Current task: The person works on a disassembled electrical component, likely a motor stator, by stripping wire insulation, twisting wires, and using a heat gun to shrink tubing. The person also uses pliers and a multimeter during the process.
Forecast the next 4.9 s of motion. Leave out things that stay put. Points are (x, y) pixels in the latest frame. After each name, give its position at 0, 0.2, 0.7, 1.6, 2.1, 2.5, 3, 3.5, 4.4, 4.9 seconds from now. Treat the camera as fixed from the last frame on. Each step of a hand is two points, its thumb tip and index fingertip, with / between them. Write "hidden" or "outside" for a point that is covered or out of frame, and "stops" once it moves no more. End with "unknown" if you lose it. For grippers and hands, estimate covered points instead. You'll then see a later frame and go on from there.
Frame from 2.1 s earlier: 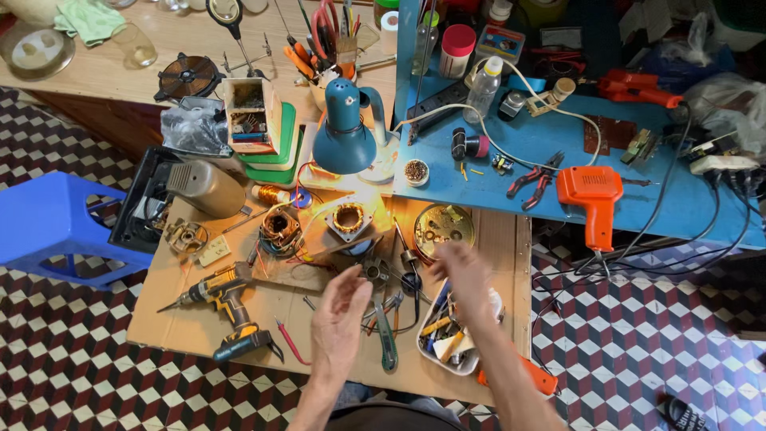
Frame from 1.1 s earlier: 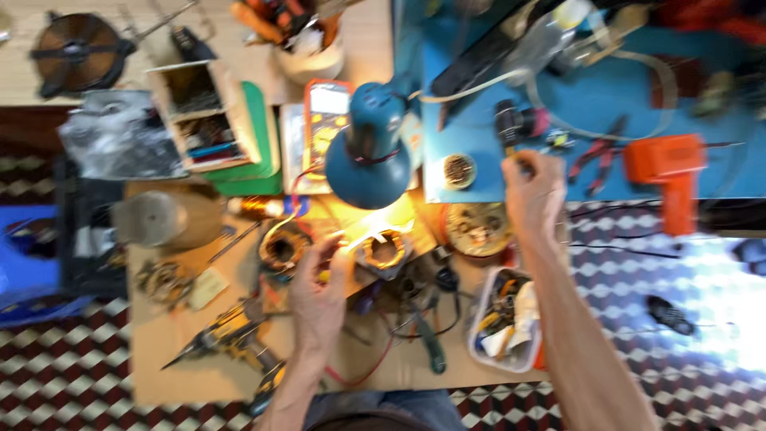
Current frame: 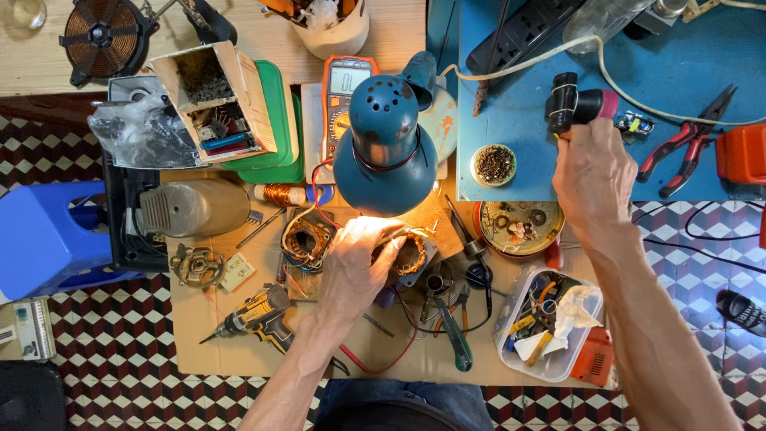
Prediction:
yellow heat-shrink tube piece: (557, 136) (553, 134) (513, 167) (444, 225) (437, 229) (434, 230) stops
left hand: (399, 241)/(396, 223) (402, 245)/(393, 219) (398, 241)/(390, 222) (431, 243)/(407, 226) (425, 249)/(404, 229) stops
right hand: (559, 145)/(572, 142) (560, 144)/(572, 143) (571, 177)/(580, 176) (453, 238)/(451, 231) (453, 236)/(444, 238) (454, 236)/(444, 240) (454, 238)/(446, 239) (456, 242)/(449, 239) stops

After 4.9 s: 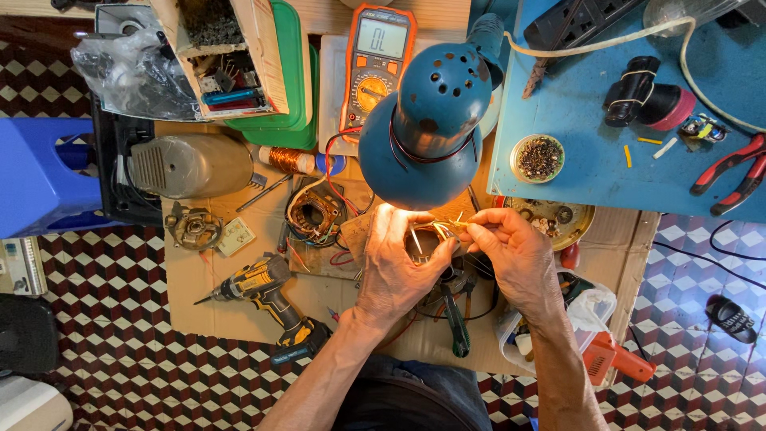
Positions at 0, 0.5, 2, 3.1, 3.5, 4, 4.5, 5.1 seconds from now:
left hand: (450, 242)/(427, 217) (451, 243)/(427, 217) (451, 240)/(427, 215) (452, 249)/(427, 222) (452, 248)/(427, 223) (425, 237)/(424, 217) (425, 230)/(425, 220) (425, 230)/(425, 219)
right hand: (477, 227)/(473, 220) (475, 228)/(472, 220) (481, 213)/(477, 202) (476, 220)/(476, 212) (476, 219)/(478, 212) (472, 220)/(466, 216) stops

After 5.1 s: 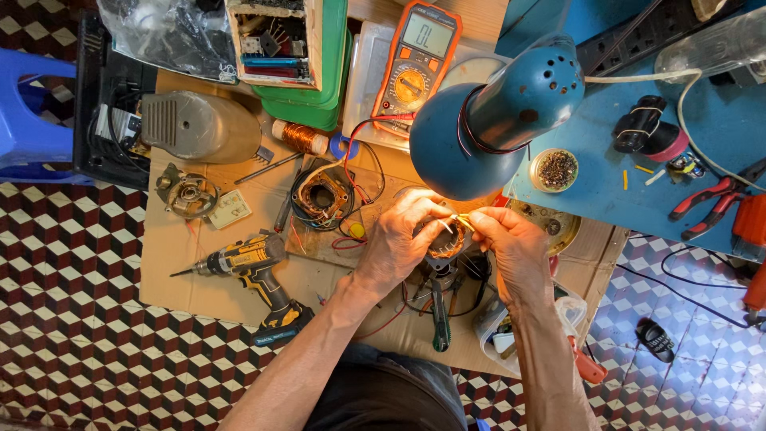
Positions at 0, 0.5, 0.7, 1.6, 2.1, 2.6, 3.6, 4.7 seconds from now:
yellow heat-shrink tube piece: (464, 221) (465, 218) (463, 214) (462, 209) (461, 209) (463, 204) (478, 211) (471, 203)
copper-wound motor stator with pale leads: (443, 238) (442, 236) (444, 231) (444, 232) (446, 232) (444, 230) (447, 227) (438, 219)
left hand: (444, 223)/(447, 213) (447, 218)/(446, 204) (452, 226)/(451, 196) (460, 212)/(459, 199) (460, 210)/(459, 199) (455, 204)/(455, 194) (444, 215)/(444, 189) (442, 209)/(441, 182)
right hand: (477, 216)/(471, 219) (486, 213)/(475, 214) (497, 211)/(484, 203) (478, 217)/(468, 207) (473, 215)/(463, 211) (480, 209)/(473, 204) (492, 219)/(492, 212) (490, 215)/(494, 212)

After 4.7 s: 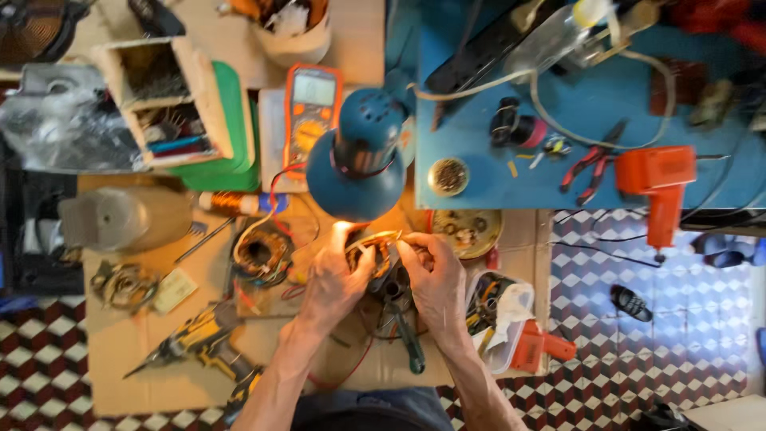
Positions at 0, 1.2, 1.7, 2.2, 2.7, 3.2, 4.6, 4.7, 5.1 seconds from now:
red and black pliers: (595, 162) (595, 162) (595, 162) (595, 162) (595, 162) (595, 162) (510, 315) (462, 323) (351, 285)
yellow heat-shrink tube piece: (399, 236) (426, 276) (410, 286) (403, 286) (407, 285) (437, 295) (395, 258) (370, 238) (339, 202)
left hand: (371, 247)/(363, 224) (422, 291)/(422, 273) (390, 289)/(402, 282) (386, 290)/(400, 285) (389, 289)/(401, 285) (428, 303)/(426, 288) (384, 272)/(387, 255) (363, 247)/(365, 234) (334, 209)/(337, 203)
right hand: (417, 243)/(422, 239) (443, 281)/(446, 268) (420, 299)/(421, 282) (416, 291)/(414, 280) (424, 287)/(418, 280) (447, 296)/(440, 294) (509, 297)/(492, 301) (465, 312)/(442, 316) (352, 278)/(334, 287)

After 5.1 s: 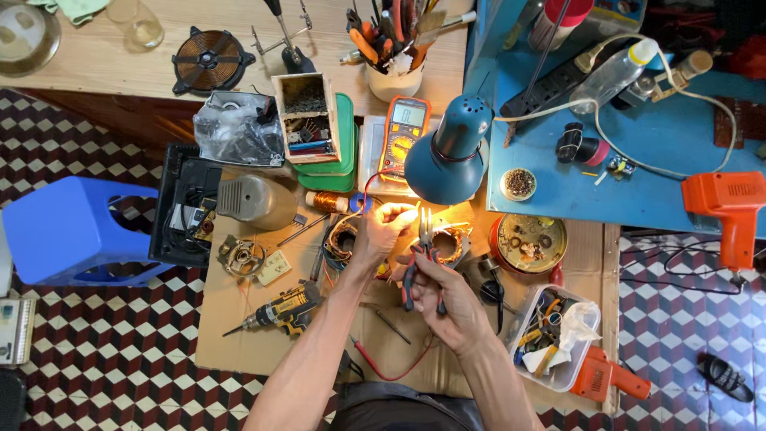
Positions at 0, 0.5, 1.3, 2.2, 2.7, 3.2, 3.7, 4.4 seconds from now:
red and black pliers: (424, 257) (419, 242) (418, 242) (421, 241) (419, 240) (583, 266) (653, 188) (647, 203)
yellow heat-shrink tube piece: (415, 211) (412, 213) (411, 208) (410, 206) (410, 205) (434, 232) (463, 263) (472, 272)
left hand: (412, 214)/(413, 213) (409, 214)/(412, 212) (409, 209)/(411, 204) (408, 209)/(412, 207) (406, 208)/(413, 207) (388, 226)/(387, 217) (457, 267)/(465, 269) (460, 267)/(469, 275)
right hand: (424, 254)/(409, 260) (416, 238)/(406, 244) (417, 236)/(404, 246) (417, 234)/(407, 246) (418, 237)/(405, 246) (575, 265)/(554, 282) (624, 199)/(670, 200) (476, 282)/(483, 267)

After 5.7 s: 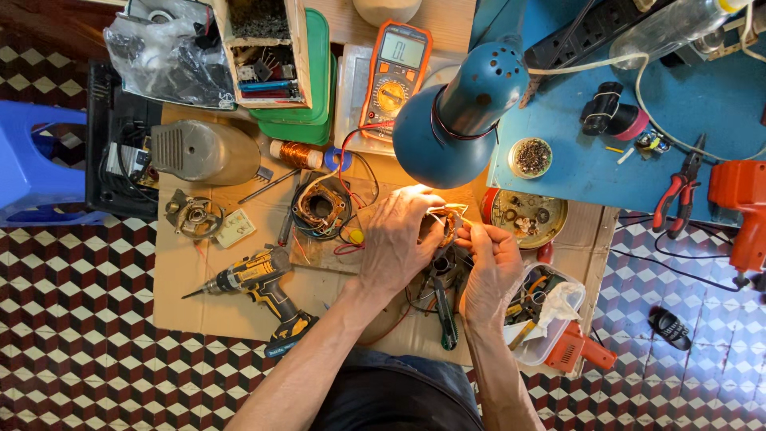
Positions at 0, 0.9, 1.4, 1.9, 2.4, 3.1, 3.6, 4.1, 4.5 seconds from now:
yellow heat-shrink tube piece: (466, 221) (462, 218) (464, 215) (464, 211) (465, 211) (459, 210) (457, 208) (452, 207) (448, 207)
right hand: (481, 228)/(477, 226) (478, 226)/(474, 226) (477, 222)/(474, 221) (475, 221)/(472, 218) (476, 217)/(473, 215) (470, 217)/(466, 213) (465, 217)/(464, 211) (459, 220)/(459, 211) (454, 219)/(453, 209)

